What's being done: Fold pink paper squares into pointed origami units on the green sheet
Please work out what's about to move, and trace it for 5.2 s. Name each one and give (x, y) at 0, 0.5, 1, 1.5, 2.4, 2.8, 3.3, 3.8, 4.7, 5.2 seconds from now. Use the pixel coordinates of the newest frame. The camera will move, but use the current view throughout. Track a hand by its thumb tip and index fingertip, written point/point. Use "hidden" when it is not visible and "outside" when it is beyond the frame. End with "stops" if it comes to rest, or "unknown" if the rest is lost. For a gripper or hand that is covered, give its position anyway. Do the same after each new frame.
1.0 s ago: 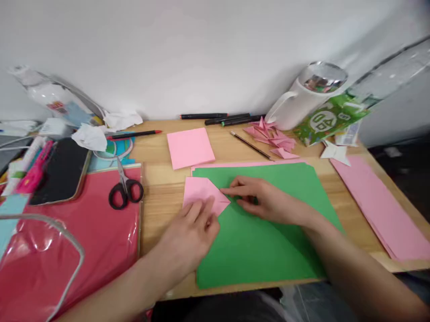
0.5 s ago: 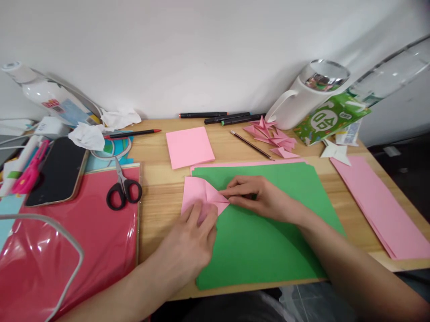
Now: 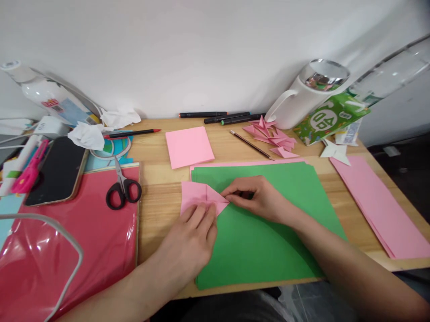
left hand: (213, 230)/(216, 219) (213, 232)/(213, 225) (212, 229)/(222, 213) (211, 228)/(220, 212) (208, 233)/(218, 214) (206, 233)/(219, 214) (207, 233)/(219, 212) stops
right hand: (226, 198)/(222, 201) (234, 202)/(222, 200) (227, 198)/(223, 193) (229, 192)/(216, 198) (236, 194)/(208, 199) (237, 195)/(208, 198) (237, 194)/(208, 200) (233, 194)/(208, 198) (232, 193)/(210, 195) (224, 200)/(224, 203)

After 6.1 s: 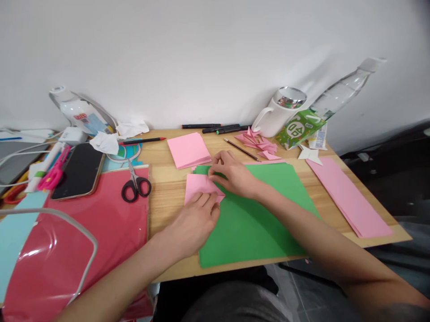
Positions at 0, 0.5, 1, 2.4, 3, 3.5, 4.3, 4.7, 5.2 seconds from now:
left hand: (212, 217)/(220, 204) (213, 217)/(219, 203) (215, 217)/(221, 203) (214, 217)/(210, 211) (213, 215)/(210, 211) (210, 216)/(217, 204) stops
right hand: (209, 176)/(209, 177) (221, 190)/(220, 190) (225, 194)/(224, 192) (215, 199)/(216, 195) (216, 200)/(216, 196) (222, 201)/(216, 195) (227, 191)/(220, 196) (223, 196)/(221, 196) (223, 194)/(219, 197)

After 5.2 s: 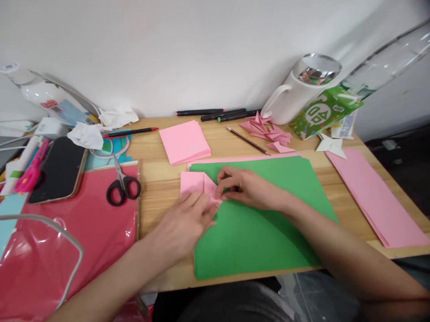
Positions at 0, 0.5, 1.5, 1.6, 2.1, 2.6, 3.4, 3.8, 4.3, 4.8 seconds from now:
partly folded pink origami paper: (200, 192) (201, 193) (202, 197) (202, 197) (201, 197) (202, 198) (214, 187) (212, 183) (211, 187) (210, 186)
left hand: (216, 221)/(217, 207) (215, 214)/(214, 214) (211, 208)/(209, 220) (211, 208)/(209, 219) (210, 209)/(212, 212) (191, 184)/(198, 175) (201, 195)/(207, 192) (203, 196)/(204, 199) (207, 216)/(214, 209) (223, 235)/(222, 212)
right hand: (223, 196)/(218, 200) (221, 202)/(217, 200) (227, 238)/(207, 218) (227, 241)/(203, 220) (230, 238)/(206, 220) (238, 224)/(214, 216) (232, 196)/(220, 189) (231, 215)/(226, 197) (225, 200)/(229, 202) (226, 192)/(229, 196)

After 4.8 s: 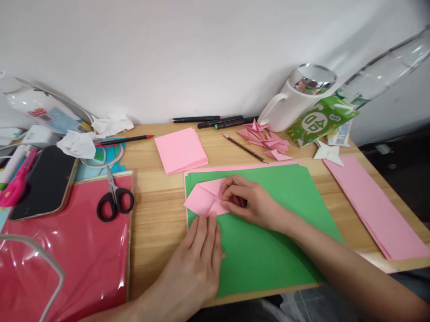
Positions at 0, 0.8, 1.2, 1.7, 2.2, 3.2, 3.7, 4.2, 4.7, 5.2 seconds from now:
left hand: (222, 251)/(220, 226) (218, 259)/(220, 232) (217, 261)/(217, 237) (214, 255)/(216, 234) (211, 237)/(217, 226) (222, 232)/(219, 216) (218, 233)/(220, 215) (215, 231)/(219, 213) (206, 233)/(220, 217) (213, 232)/(217, 220)
right hand: (225, 204)/(228, 208) (224, 204)/(226, 209) (224, 204)/(227, 209) (223, 203)/(226, 208) (223, 202)/(226, 207) (223, 201)/(224, 203) (230, 208)/(221, 206) (243, 220)/(232, 219) (256, 224)/(235, 219) (246, 229)/(227, 214)

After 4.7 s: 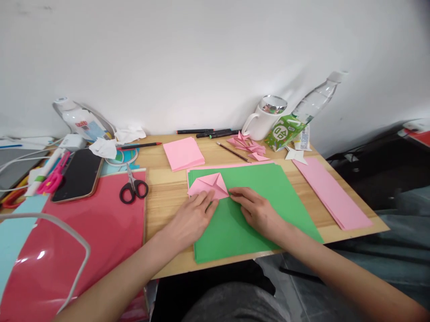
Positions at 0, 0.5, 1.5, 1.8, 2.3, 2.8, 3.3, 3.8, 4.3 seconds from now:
left hand: (204, 213)/(215, 202) (210, 210)/(213, 203) (203, 211)/(210, 206) (200, 207)/(210, 202) (204, 206)/(210, 200) (202, 201)/(208, 195) (202, 202)/(206, 202) (205, 212)/(208, 191) (205, 206)/(207, 193)
right hand: (242, 203)/(226, 200) (235, 208)/(220, 198) (214, 181)/(205, 180) (216, 182)/(209, 182) (215, 197)/(216, 198) (214, 199)/(217, 201) (213, 193)/(211, 197) (211, 197)/(209, 200) (209, 201)/(208, 199)

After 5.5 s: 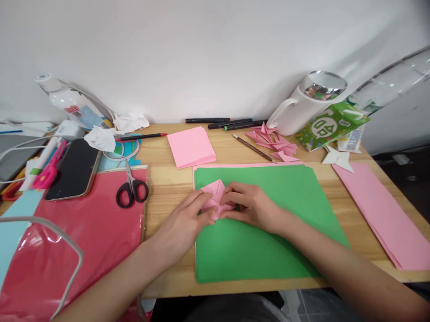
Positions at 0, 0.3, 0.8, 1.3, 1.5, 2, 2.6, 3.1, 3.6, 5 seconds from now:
left hand: (210, 216)/(218, 214) (214, 216)/(219, 215) (214, 216)/(212, 222) (216, 218)/(216, 219) (215, 218)/(217, 222) (214, 236)/(215, 222) (213, 219)/(214, 216) (207, 217)/(214, 216) (210, 221)/(222, 211) (210, 222)/(219, 204)
right hand: (220, 215)/(222, 211) (220, 214)/(222, 209) (221, 214)/(218, 207) (222, 214)/(217, 207) (222, 214)/(217, 207) (222, 214)/(217, 209) (221, 214)/(218, 210) (231, 215)/(225, 217) (235, 220)/(227, 217) (232, 205)/(231, 204)

